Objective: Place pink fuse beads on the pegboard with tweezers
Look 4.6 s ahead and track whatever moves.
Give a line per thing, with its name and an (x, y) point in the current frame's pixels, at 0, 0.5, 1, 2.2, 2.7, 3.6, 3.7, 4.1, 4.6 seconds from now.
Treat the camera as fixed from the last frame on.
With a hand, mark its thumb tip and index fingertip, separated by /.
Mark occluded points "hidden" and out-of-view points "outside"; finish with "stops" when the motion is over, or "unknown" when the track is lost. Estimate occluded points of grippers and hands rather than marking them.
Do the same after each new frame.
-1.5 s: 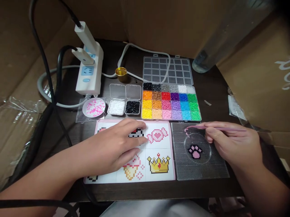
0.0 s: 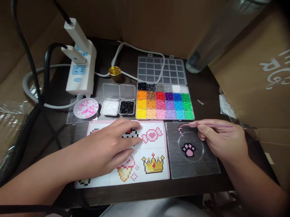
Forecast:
pink tweezers: (208, 125) (205, 125) (205, 126) (206, 126) (205, 127) (220, 120) (226, 114) (204, 106) (192, 106)
right hand: (192, 123)/(191, 129) (193, 123)/(189, 126) (193, 124)/(189, 126) (193, 124)/(189, 126) (192, 125)/(190, 127) (203, 117)/(200, 116) (206, 110)/(202, 111) (188, 103)/(187, 104) (178, 105)/(174, 104)

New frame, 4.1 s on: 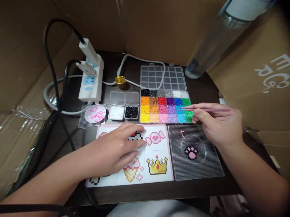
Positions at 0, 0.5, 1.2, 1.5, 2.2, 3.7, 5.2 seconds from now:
pink tweezers: (205, 110) (193, 110) (187, 110) (187, 110) (217, 122) (213, 117) (188, 109)
right hand: (189, 107)/(188, 108) (180, 109)/(176, 108) (175, 109)/(171, 110) (175, 109)/(171, 110) (201, 120)/(197, 120) (197, 117)/(193, 117) (175, 108)/(172, 109)

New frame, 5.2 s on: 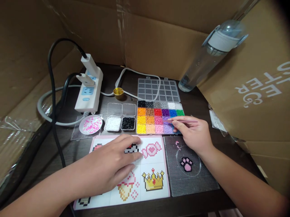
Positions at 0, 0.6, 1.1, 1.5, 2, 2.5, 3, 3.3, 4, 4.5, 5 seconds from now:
pink tweezers: (183, 121) (183, 121) (186, 120) (193, 130) (203, 142) (203, 142) (203, 142) (205, 143) (186, 120) (182, 121) (183, 120)

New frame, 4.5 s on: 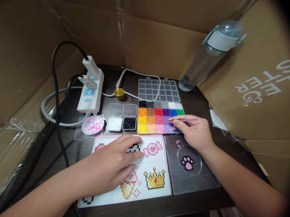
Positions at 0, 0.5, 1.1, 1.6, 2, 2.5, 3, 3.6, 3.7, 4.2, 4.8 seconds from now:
pink tweezers: (183, 121) (184, 120) (207, 139) (203, 141) stops
right hand: (172, 120)/(169, 120) (170, 119)/(170, 120) (194, 135)/(197, 148) (190, 139)/(188, 144) (190, 138)/(187, 141) (190, 139)/(187, 142) (190, 139)/(186, 142) (189, 139)/(185, 141) (190, 138)/(186, 141) (191, 138)/(186, 141) (188, 138)/(186, 142)

